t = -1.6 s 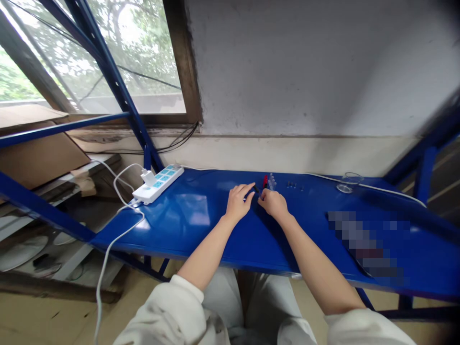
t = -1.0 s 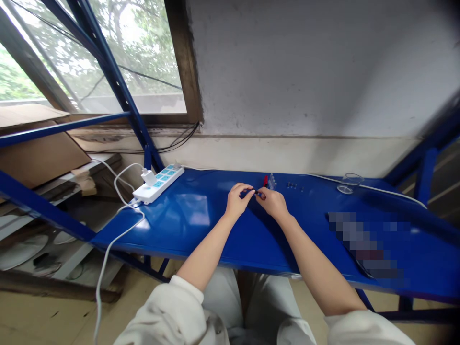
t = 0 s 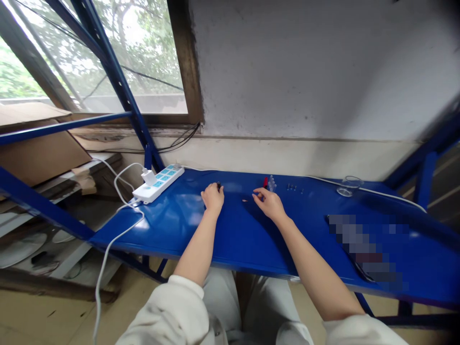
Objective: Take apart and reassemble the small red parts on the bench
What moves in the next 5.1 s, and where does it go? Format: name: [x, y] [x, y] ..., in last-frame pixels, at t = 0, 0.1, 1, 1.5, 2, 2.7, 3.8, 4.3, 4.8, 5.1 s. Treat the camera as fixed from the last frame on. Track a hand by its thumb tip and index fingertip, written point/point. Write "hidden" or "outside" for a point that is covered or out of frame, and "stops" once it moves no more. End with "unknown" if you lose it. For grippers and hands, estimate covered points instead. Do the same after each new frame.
small black tube part: hidden hidden hidden hidden [252, 191] [248, 191] [253, 195] [254, 196] [232, 181] [223, 187]
left hand: [222, 188]/[221, 191] [220, 189]/[218, 192] [262, 200]/[268, 186] [261, 191]/[264, 190] [252, 191]/[252, 190] [247, 191]/[247, 189] [255, 196]/[256, 194] [254, 197]/[256, 195] [231, 179]/[231, 178] [222, 183]/[223, 183]
right hand: [255, 195]/[253, 192] [256, 195]/[254, 192] [272, 196]/[275, 195] [271, 194]/[274, 194] [272, 194]/[273, 194] [260, 199]/[262, 202] [261, 196]/[260, 195] stops

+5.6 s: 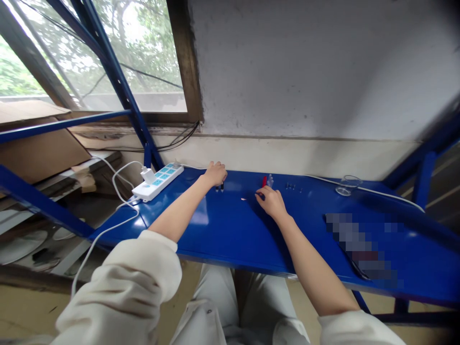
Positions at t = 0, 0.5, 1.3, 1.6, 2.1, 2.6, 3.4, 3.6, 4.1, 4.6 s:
small red tube part: [264, 183] [264, 183] [264, 183] [262, 184] [247, 191] [246, 188] [253, 190] [254, 191] [254, 192] [232, 181]
small clear plastic insert: hidden hidden hidden hidden [268, 186] [259, 183] [258, 189] hidden hidden hidden
left hand: [221, 182]/[222, 182] [223, 182]/[224, 180] [261, 192]/[266, 180] [260, 185]/[262, 185] [247, 191]/[247, 190] [244, 190]/[243, 187] [249, 190]/[249, 189] [251, 191]/[250, 190] [253, 188]/[252, 190] [232, 180]/[232, 180]
right hand: [258, 194]/[256, 193] [261, 194]/[259, 193] [264, 196]/[267, 189] [264, 196]/[267, 189] [264, 195]/[266, 189] [262, 188]/[259, 186] [261, 186]/[261, 187] [260, 190]/[257, 184] stops

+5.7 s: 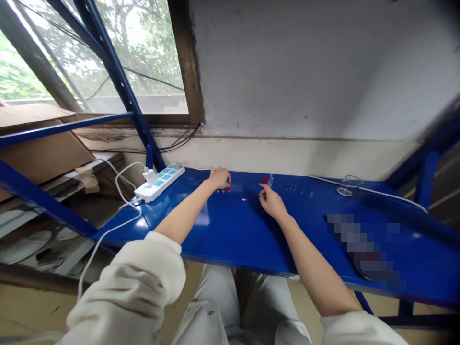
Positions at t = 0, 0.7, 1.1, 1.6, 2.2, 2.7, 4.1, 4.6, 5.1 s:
small red tube part: [265, 181] [265, 181] [265, 181] [259, 187] [252, 189] [250, 189] [258, 191] [260, 190] [251, 179]
small clear plastic insert: [270, 184] [270, 184] [270, 184] [270, 184] [270, 184] [260, 187] hidden hidden hidden
left hand: [229, 185]/[230, 184] [259, 190]/[265, 177] [263, 185]/[265, 182] [257, 187]/[257, 187] [249, 190]/[248, 189] [248, 191]/[246, 190] [255, 191]/[254, 189] [258, 192]/[258, 190] [250, 179]/[252, 179]
right hand: [262, 196]/[259, 185] [268, 195]/[270, 187] [266, 194]/[269, 187] [264, 192]/[267, 187] [261, 195]/[261, 191] [267, 186]/[266, 185] [264, 190]/[260, 186] [263, 194]/[258, 187] [263, 195]/[257, 185]

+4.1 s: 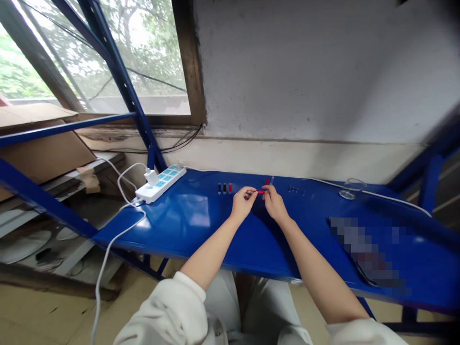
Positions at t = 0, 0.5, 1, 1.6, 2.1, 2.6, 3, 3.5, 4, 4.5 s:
small red tube part: [259, 193] [262, 192] [253, 181] [237, 187] stops
small red tube part: [267, 182] [267, 182] [267, 182] [267, 182] [267, 182] [267, 182] [267, 182] [266, 182] [265, 183] [259, 197]
left hand: [257, 193]/[256, 191] [261, 195]/[260, 192] [252, 181]/[254, 181] [235, 185]/[237, 185] [234, 185]/[237, 185] [238, 184]/[241, 182] [261, 188]/[267, 179] [265, 189]/[271, 178] [265, 183]/[267, 182] [258, 197]/[258, 196]
right hand: [266, 192]/[261, 188] [265, 196]/[259, 188] [265, 198]/[259, 187] [265, 198]/[260, 188] [266, 198]/[259, 188] [268, 198]/[260, 193] [272, 197]/[268, 195] [274, 198]/[272, 194] [274, 196]/[272, 192] [265, 194]/[269, 188]

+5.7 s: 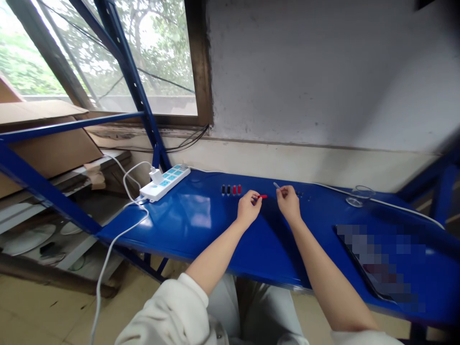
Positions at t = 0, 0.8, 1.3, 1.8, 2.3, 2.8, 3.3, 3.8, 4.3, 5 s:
small red tube part: [262, 196] [258, 192] [259, 192] [264, 196] [262, 196] [251, 193] [247, 192] stops
small clear plastic insert: [277, 186] [269, 191] [269, 192] hidden hidden hidden hidden hidden hidden hidden
left hand: [261, 198]/[260, 197] [254, 191]/[252, 192] [256, 190]/[254, 192] [263, 195]/[259, 195] [259, 193]/[260, 188] [235, 184]/[238, 185] [243, 187]/[246, 191] [258, 201]/[257, 208] [257, 204]/[256, 210] [249, 195]/[250, 189]
right hand: [278, 190]/[278, 190] [277, 189]/[278, 192] [276, 190]/[278, 192] [270, 194]/[268, 196] [262, 200]/[264, 200] [248, 197]/[249, 197] [246, 198]/[248, 196] [268, 204]/[263, 198] stops

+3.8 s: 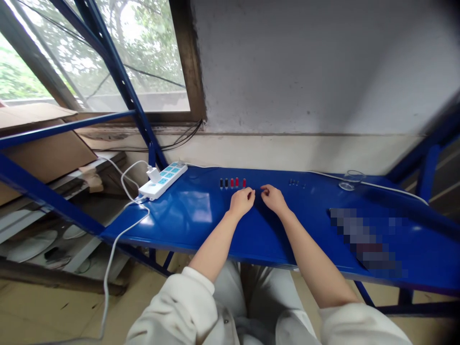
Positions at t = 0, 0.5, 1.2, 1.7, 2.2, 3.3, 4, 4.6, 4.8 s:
small red tube part: [244, 183] [244, 183] [245, 183] [257, 186] [253, 185] [252, 189] [260, 190] [267, 177] [266, 177]
left hand: [254, 191]/[254, 198] [254, 195]/[253, 200] [246, 186]/[247, 181] [254, 186]/[255, 185] [249, 180]/[250, 185] [251, 182]/[252, 189] [250, 189]/[252, 191] [255, 194]/[257, 195] [256, 195]/[259, 197]
right hand: [264, 194]/[260, 189] [264, 194]/[259, 189] [262, 193]/[257, 190] [264, 181]/[263, 194] [259, 186]/[259, 188] [254, 191]/[254, 192] [258, 192]/[260, 194] [266, 180]/[267, 181] [266, 180]/[267, 180]

